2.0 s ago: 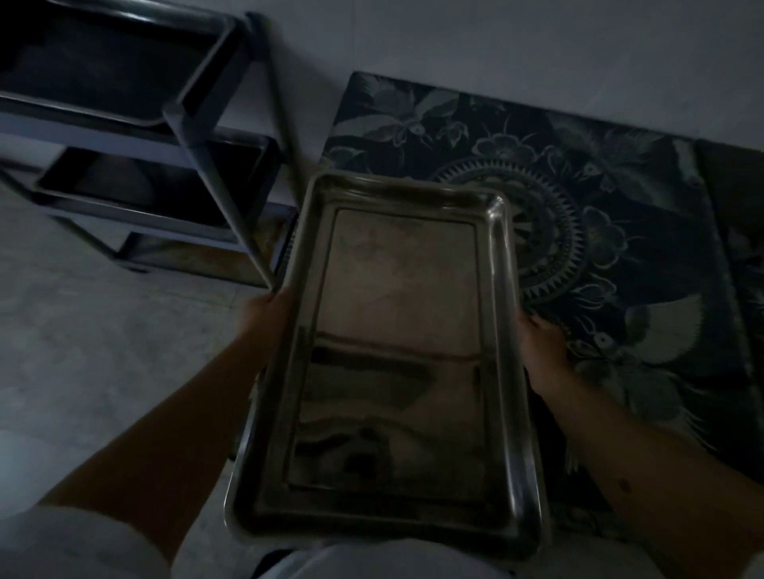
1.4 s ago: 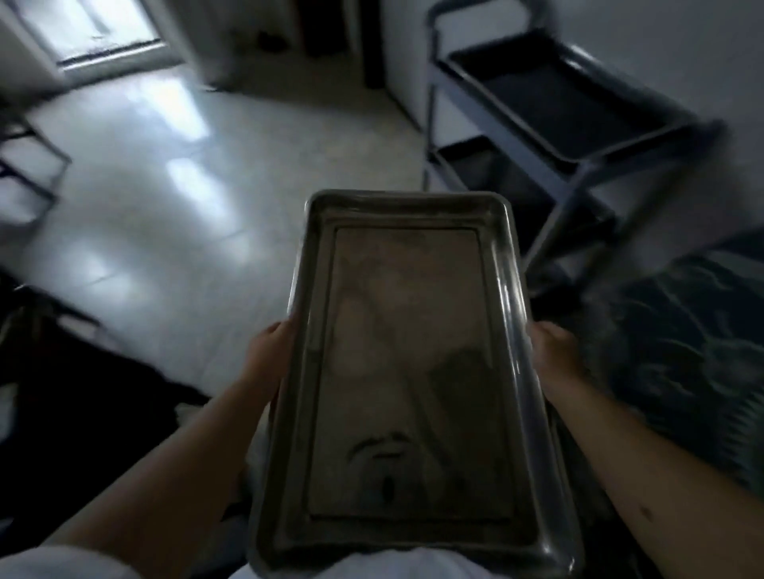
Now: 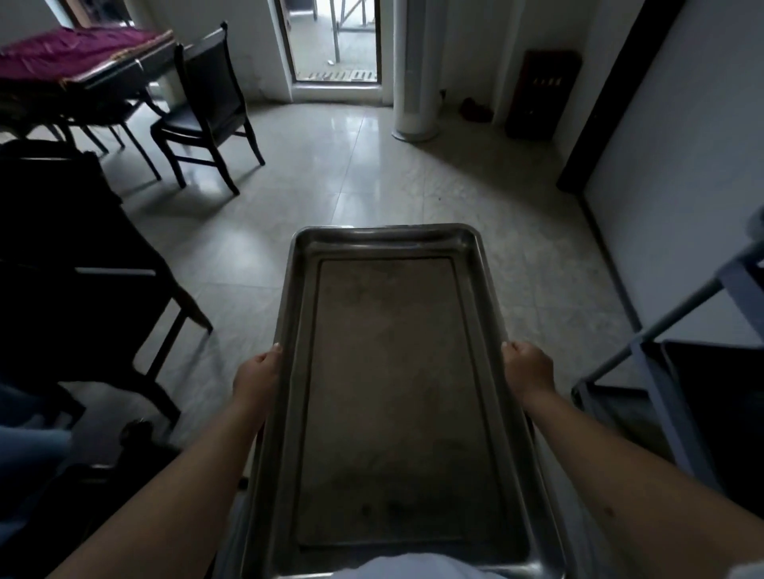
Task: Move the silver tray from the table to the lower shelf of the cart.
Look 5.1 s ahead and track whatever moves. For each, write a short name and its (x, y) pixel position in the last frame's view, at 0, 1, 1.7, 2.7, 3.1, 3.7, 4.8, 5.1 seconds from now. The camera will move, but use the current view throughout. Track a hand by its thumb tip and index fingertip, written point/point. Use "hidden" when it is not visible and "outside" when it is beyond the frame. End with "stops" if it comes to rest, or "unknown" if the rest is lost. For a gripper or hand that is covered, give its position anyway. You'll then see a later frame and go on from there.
silver metal tray: (392, 388) (516, 298) (578, 407) (602, 451) (607, 448) (608, 445) (615, 443) (619, 439)
left hand: (276, 343)/(291, 363) (503, 254)/(489, 268) (548, 353)/(534, 358) (599, 405)/(593, 409) (611, 405)/(604, 408) (589, 405)/(587, 410) (585, 410)/(583, 416) (581, 424)/(585, 430)
right hand: (508, 343)/(510, 365) (600, 441)/(580, 442) (592, 553)/(578, 542) (649, 535)/(640, 534) (661, 532)/(652, 529) (634, 539)/(635, 540) (618, 560)/(611, 560) (659, 567)/(644, 561)

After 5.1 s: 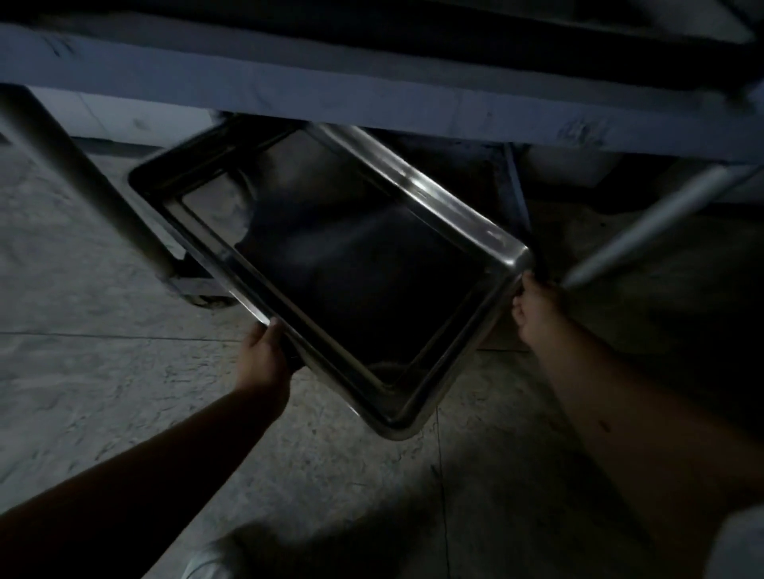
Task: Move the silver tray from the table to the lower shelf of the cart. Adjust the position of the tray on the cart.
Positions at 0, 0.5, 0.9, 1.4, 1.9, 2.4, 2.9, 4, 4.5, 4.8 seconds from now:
silver metal tray: (334, 251) (357, 225) (367, 210) (363, 204) (361, 194) (394, 189) stops
left hand: (279, 319)/(295, 313) (366, 294)/(377, 301) (391, 286)/(376, 302) (337, 282)/(325, 275) (339, 264)/(323, 259) (364, 302)/(332, 235) unknown
right hand: (525, 268)/(515, 286) (508, 286)/(517, 286) (419, 299)/(430, 293) (431, 283)/(440, 285) (423, 268)/(436, 269) (407, 327)/(447, 265) unknown

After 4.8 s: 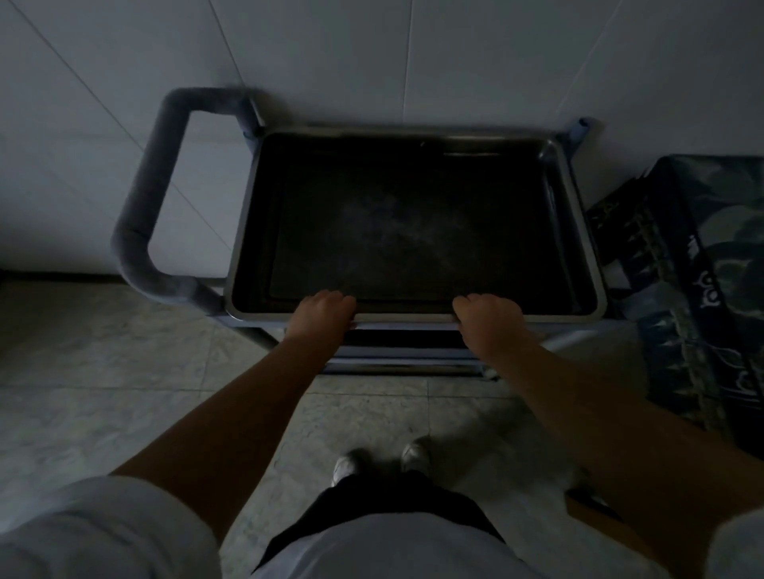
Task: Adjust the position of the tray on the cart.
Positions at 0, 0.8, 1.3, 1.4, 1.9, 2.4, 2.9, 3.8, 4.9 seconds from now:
silver metal tray: (406, 368) (406, 368) (406, 368) (406, 368) (406, 368) (406, 368) (406, 368) (406, 368) (384, 375)
dark steel tray: (403, 340) (403, 340) (403, 340) (403, 340) (403, 340) (396, 338) (399, 318) (383, 288) hidden
left hand: (352, 322)/(345, 313) (345, 404)/(345, 342) (362, 451)/(337, 382) (373, 446)/(348, 381) (366, 371)/(357, 325) (364, 360)/(353, 350) (365, 365)/(354, 350) (374, 392)/(366, 359) (366, 392)/(358, 361)
right hand: (464, 323)/(463, 318) (432, 435)/(449, 366) (435, 455)/(457, 385) (434, 447)/(458, 383) (413, 373)/(420, 333) (410, 362)/(423, 355) (411, 361)/(423, 353) (406, 388)/(412, 357) (401, 390)/(407, 371)

